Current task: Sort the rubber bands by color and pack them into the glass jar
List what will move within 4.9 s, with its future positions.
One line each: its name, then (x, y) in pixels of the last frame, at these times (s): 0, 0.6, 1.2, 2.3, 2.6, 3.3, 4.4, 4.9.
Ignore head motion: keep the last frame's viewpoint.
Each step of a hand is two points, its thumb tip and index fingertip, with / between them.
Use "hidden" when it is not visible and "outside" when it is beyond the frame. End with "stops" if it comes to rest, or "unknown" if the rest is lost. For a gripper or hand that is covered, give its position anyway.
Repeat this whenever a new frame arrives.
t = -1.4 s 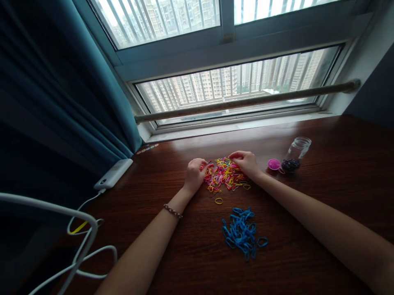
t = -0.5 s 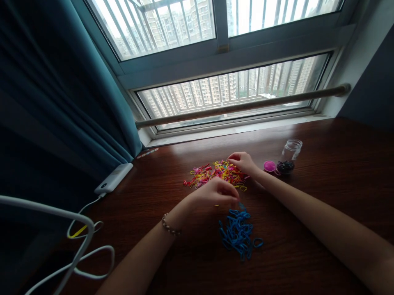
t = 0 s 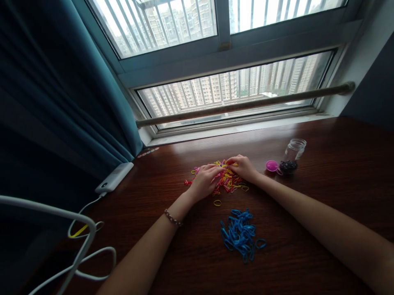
left hand: (223, 177)/(227, 172) (213, 172)/(214, 164) (204, 168)/(207, 163) (205, 167)/(205, 167) (204, 167)/(206, 163) (207, 168)/(207, 166) (232, 205)/(232, 207) (234, 199)/(233, 204)
right hand: (228, 165)/(226, 165) (229, 162)/(227, 161) (228, 161)/(229, 163) (231, 158)/(232, 159) (233, 157)/(233, 158) (228, 159)/(232, 160) (239, 172)/(233, 172) (226, 171)/(221, 169)

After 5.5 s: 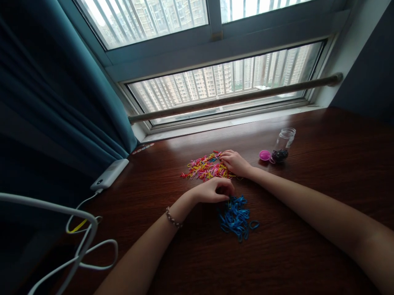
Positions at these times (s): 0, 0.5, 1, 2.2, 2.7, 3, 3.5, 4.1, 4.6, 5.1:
left hand: (232, 201)/(234, 199) (233, 200)/(233, 198) (212, 176)/(213, 173) (212, 169)/(211, 170) (201, 164)/(201, 166) (198, 163)/(200, 161) (200, 163)/(203, 161) (202, 165)/(203, 165) (200, 165)/(203, 164) (198, 160)/(198, 157)
right hand: (222, 161)/(218, 163) (225, 156)/(220, 157) (225, 156)/(221, 157) (222, 180)/(221, 178) (226, 184)/(222, 185) (228, 185)/(223, 185) (233, 218)/(229, 217) (223, 171)/(221, 174) (228, 160)/(228, 160) (221, 159)/(221, 158)

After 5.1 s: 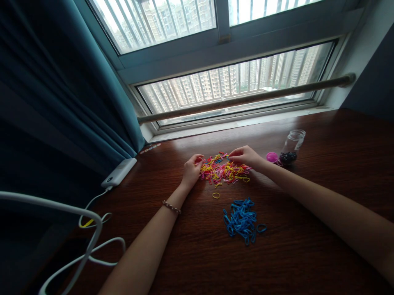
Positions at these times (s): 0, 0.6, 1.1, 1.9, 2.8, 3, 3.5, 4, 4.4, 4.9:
left hand: (204, 161)/(204, 157) (205, 161)/(205, 158) (240, 205)/(240, 202) (220, 170)/(223, 164) (228, 177)/(230, 177) (248, 207)/(249, 208) (247, 213)/(254, 212) (219, 168)/(220, 165) (219, 181)/(218, 164) (207, 159)/(206, 156)
right hand: (227, 160)/(228, 159) (237, 190)/(230, 191) (225, 165)/(218, 160) (230, 163)/(222, 164) (232, 165)/(223, 164) (233, 163)/(222, 162) (234, 160)/(223, 160) (231, 161)/(229, 159) (229, 186)/(225, 184) (229, 162)/(228, 161)

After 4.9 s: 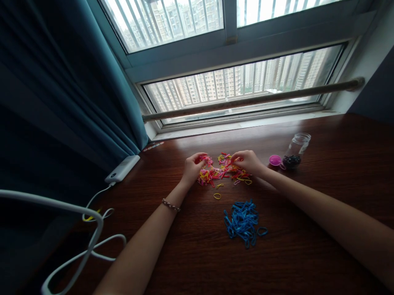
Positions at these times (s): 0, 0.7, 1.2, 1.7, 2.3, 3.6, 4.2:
pile of pink, red and yellow rubber bands: (221, 170) (221, 170) (215, 168) (222, 168) (219, 171) (226, 168) (229, 166)
left hand: (209, 159)/(208, 156) (204, 187)/(202, 167) (214, 169)/(214, 167) (199, 156)/(203, 152) (188, 185)/(187, 176) (202, 206)/(208, 201) (206, 170)/(208, 168)
right hand: (231, 163)/(230, 162) (230, 164)/(228, 158) (216, 170)/(215, 163) (230, 151)/(224, 149) (235, 176)/(226, 167) (236, 155)/(231, 151) (218, 193)/(215, 188)

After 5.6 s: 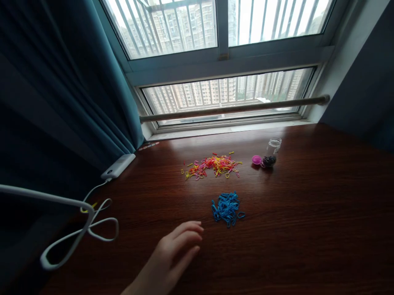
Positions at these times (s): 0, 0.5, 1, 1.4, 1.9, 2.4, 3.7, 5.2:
clear glass jar: (272, 152) (272, 152) (272, 152) (272, 152) (272, 152) (272, 154) (213, 174) (210, 183)
pile of blue rubber bands: (227, 209) (227, 209) (227, 209) (228, 206) (232, 207) (238, 211) (227, 208) (227, 208)

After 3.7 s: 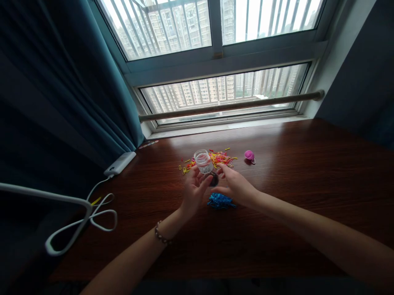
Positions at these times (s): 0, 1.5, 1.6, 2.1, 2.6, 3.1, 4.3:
clear glass jar: (206, 167) (204, 176) (204, 176) (204, 176) (194, 170) (185, 167) (195, 170)
small bunch of blue rubber bands: hidden (222, 171) (219, 171) (215, 174) (194, 171) (187, 171) (191, 177)
left hand: (211, 176)/(207, 165) (204, 183)/(203, 171) (204, 183)/(203, 171) (204, 183)/(203, 171) (198, 178)/(193, 168) (189, 172)/(186, 166) (199, 180)/(192, 169)
right hand: (213, 194)/(213, 171) (220, 173)/(220, 170) (221, 174)/(219, 168) (221, 171)/(220, 171) (216, 170)/(216, 168) (208, 177)/(202, 177) (209, 205)/(207, 203)

